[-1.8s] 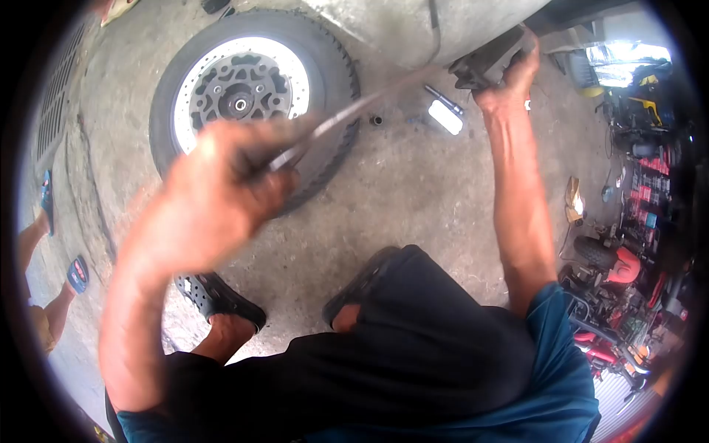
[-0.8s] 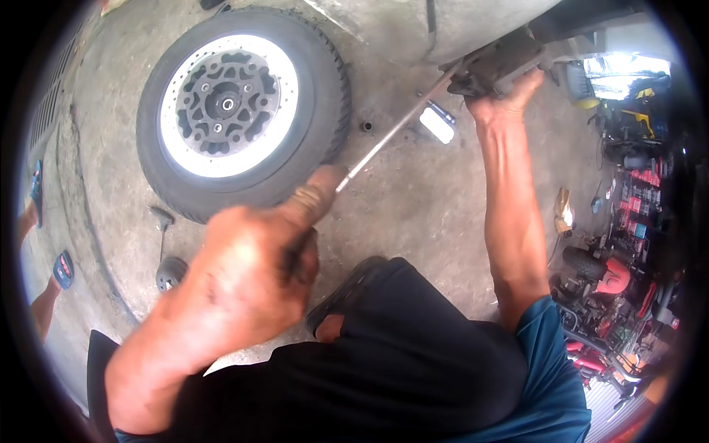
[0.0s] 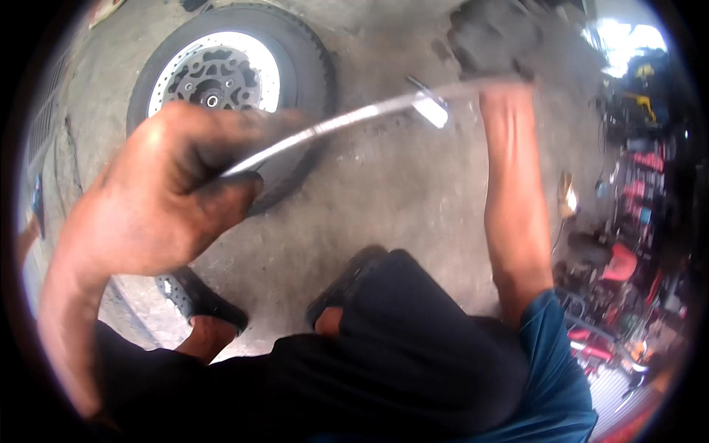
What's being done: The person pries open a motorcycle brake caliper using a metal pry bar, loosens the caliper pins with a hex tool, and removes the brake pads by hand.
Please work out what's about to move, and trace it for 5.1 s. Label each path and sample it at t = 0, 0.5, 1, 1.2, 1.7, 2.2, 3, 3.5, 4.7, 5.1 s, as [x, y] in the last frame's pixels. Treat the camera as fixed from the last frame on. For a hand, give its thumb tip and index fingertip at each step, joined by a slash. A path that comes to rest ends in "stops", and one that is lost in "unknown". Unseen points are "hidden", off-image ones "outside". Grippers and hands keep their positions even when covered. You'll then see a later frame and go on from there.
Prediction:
metal pry bar: [343, 120] [351, 123] [397, 130] hidden [544, 85] hidden hidden [449, 67] hidden [490, 94]
grey brake caliper with bracket: [496, 39] [468, 30] [508, 53] [503, 52] [508, 56] [499, 54] [484, 58] [504, 58] [484, 59] [491, 61]
left hand: [229, 206]/[282, 147] [284, 229]/[292, 172] [341, 238]/[339, 207] [635, 354]/[614, 166] [509, 236]/[481, 205] [533, 317]/[525, 271] [553, 356]/[546, 316] [466, 233]/[444, 243] [550, 380]/[557, 319] [460, 215]/[451, 234]
right hand: [522, 22]/[484, 8] [505, 3]/outside [536, 23]/[513, 12] [545, 32]/[513, 4] [554, 32]/outside [550, 30]/[504, 2] [529, 36]/[481, 8] [578, 48]/[510, 12] [538, 35]/[483, 1] [524, 30]/outside

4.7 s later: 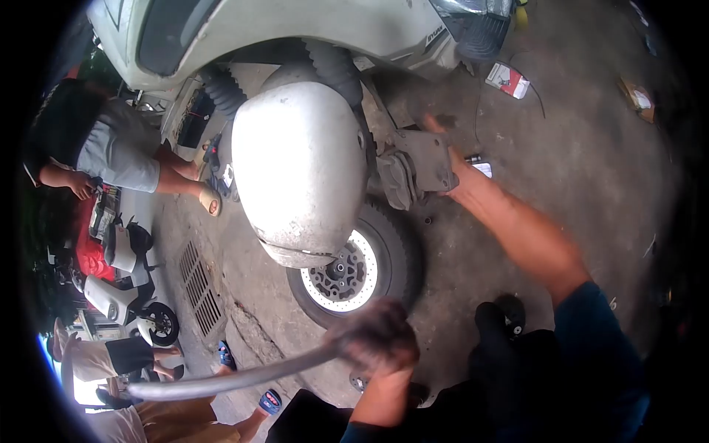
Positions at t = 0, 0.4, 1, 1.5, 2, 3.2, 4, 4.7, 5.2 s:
metal pry bar: [249, 378] [418, 202] [371, 260] [398, 265] [398, 266] [391, 280] [397, 259] [414, 258] [407, 257]
grey brake caliper with bracket: [417, 166] [423, 158] [399, 166] [397, 169] [396, 170] [399, 179] [400, 177] [408, 173] [415, 160]
left hand: [351, 341]/[368, 327] [444, 278]/[449, 289] [390, 350]/[369, 319] [414, 346]/[391, 317] [421, 342]/[396, 314] [402, 343]/[390, 314] [396, 319]/[414, 315] [436, 334]/[434, 331] [419, 336]/[416, 332]
right hand: [422, 105]/[382, 135] [415, 115]/[379, 138] [410, 113]/[379, 136] [402, 113]/[378, 140] [400, 118]/[378, 144] [377, 142]/[375, 151] [391, 141]/[384, 151] [389, 134]/[384, 145] [403, 126]/[393, 149]

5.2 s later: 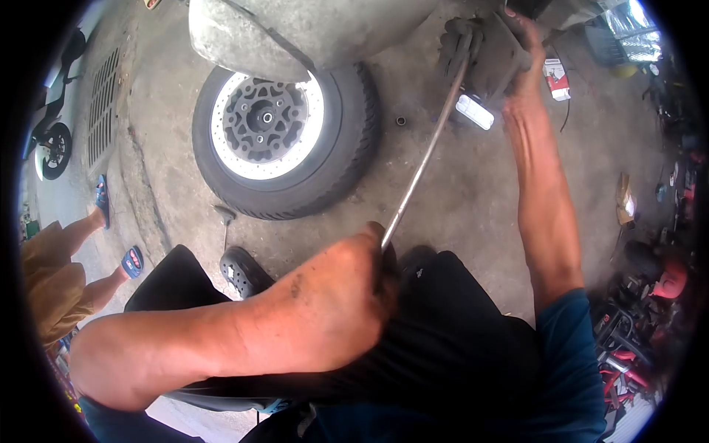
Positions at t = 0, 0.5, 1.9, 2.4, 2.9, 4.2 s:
metal pry bar: [427, 158] [416, 159] [364, 148] [368, 152] [391, 166] [405, 151]
grey brake caliper with bracket: [485, 55] [492, 59] [470, 34] [470, 37] [480, 50] [463, 54]
left hand: [389, 291]/[382, 279] [370, 274]/[364, 274] [323, 258]/[329, 247] [327, 256]/[332, 242] [344, 280]/[342, 272] [374, 275]/[376, 266]
right hand: [508, 17]/[469, 24] [515, 18]/[475, 26] outside outside [520, 3]/[478, 1] [496, 9]/[463, 13]

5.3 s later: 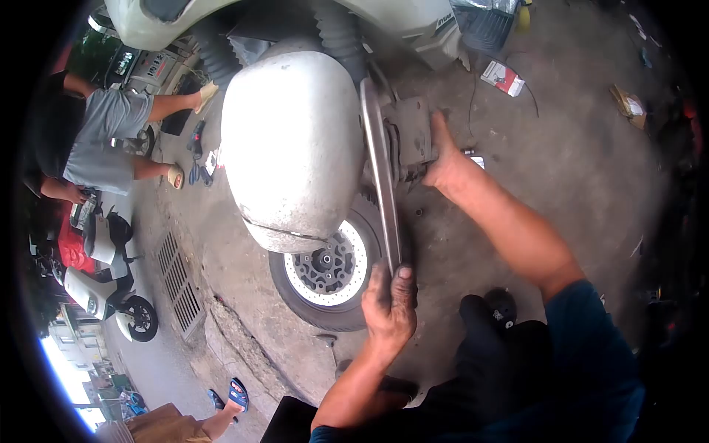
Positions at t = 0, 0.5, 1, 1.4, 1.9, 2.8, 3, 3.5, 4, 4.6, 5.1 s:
metal pry bar: [382, 183] [205, 251] [321, 240] [345, 190] [313, 105] [265, 134] [240, 63] [379, 129] [389, 207] [373, 144] [276, 150]
grey brake caliper with bracket: [408, 141] [418, 150] [410, 151] [416, 153] [435, 146] [445, 148] [444, 150] [441, 148] [450, 147] [446, 149] [439, 152]
left hand: [404, 271]/[396, 255] [366, 321]/[366, 298] [398, 295]/[398, 287] [402, 258]/[394, 253] [352, 253]/[350, 234] [333, 243]/[323, 251] [290, 237]/[292, 237] [350, 241]/[329, 246] [339, 271]/[334, 262] [342, 264]/[336, 253] [323, 256]/[324, 249]
right hand: [415, 94]/[381, 109] [424, 99]/[391, 115] [415, 91]/[392, 121] [413, 101]/[397, 123] [433, 97]/[414, 111] [422, 97]/[423, 107] [416, 99]/[419, 107] [421, 100]/[423, 106] [419, 107]/[422, 110] [421, 101]/[425, 106] [425, 103]/[420, 112]

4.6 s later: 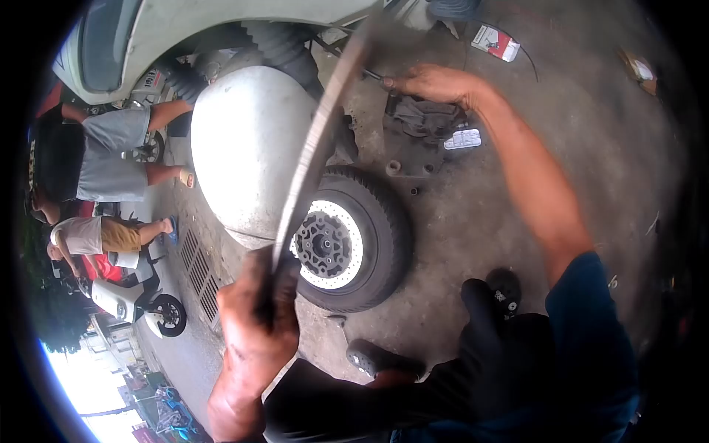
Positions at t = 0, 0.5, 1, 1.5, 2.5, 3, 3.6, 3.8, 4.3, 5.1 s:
metal pry bar: [312, 150] [233, 166] [297, 150] [306, 119] [218, 185] [281, 235] [335, 192] [168, 310] [389, 172] [201, 331]
grey brake caliper with bracket: [421, 131] [414, 134] [400, 137] [395, 136] [392, 142] [385, 147] [386, 155] [396, 145] [401, 140] [389, 147]
left hand: [290, 267]/[287, 257] [284, 257]/[291, 247] [392, 214]/[361, 191] [400, 177]/[352, 157] [298, 271]/[301, 234] [351, 277]/[356, 262] [344, 257]/[362, 251] [308, 286]/[330, 273] [430, 249]/[431, 259] [348, 254]/[342, 236]
right hand: [383, 85]/[398, 87] [388, 86]/[392, 94] [386, 88]/[379, 106] [387, 83]/[376, 116] [393, 83]/[358, 109] [388, 87]/[348, 120] [394, 84]/[348, 119] [401, 86]/[362, 113] [397, 82]/[359, 104] [389, 85]/[355, 113]

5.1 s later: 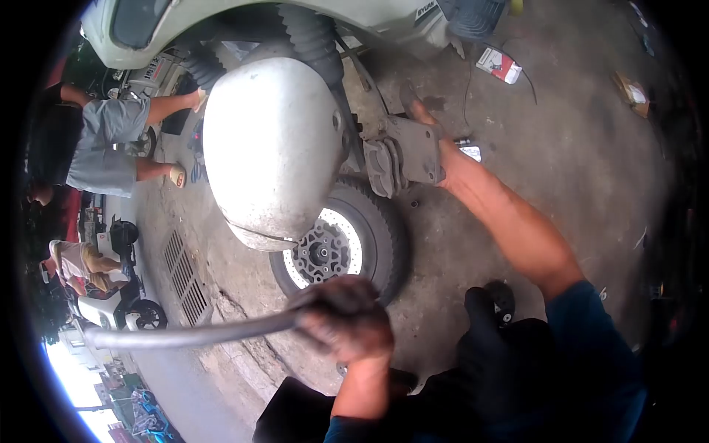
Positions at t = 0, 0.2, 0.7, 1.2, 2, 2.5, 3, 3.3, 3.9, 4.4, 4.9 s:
metal pry bar: [205, 336] [236, 200] [408, 188] [205, 297] [355, 198] [365, 199] [383, 247] [392, 241] [381, 238] [382, 242] [389, 246]
grey brake caliper with bracket: [403, 155] [411, 151] [410, 153] [409, 155] [395, 157] [391, 149] [388, 168] [386, 157] [387, 162] [386, 163] [385, 170]
left hand: [376, 255]/[365, 238] [340, 273]/[358, 272] [414, 258]/[423, 269] [371, 261]/[384, 272] [394, 262]/[397, 270] [397, 257]/[403, 270] [390, 339]/[370, 306] [403, 329]/[383, 298] [393, 326]/[373, 290] [392, 330]/[375, 300] [394, 346]/[397, 330]
right hand: [409, 95]/[372, 119] [420, 96]/[384, 121] [405, 95]/[364, 118] [419, 96]/[395, 112] [412, 86]/[383, 122] [400, 87]/[376, 114] [383, 117]/[368, 130] [381, 108]/[366, 124] [380, 113]/[363, 137] [376, 114]/[359, 133] [374, 124]/[356, 139]

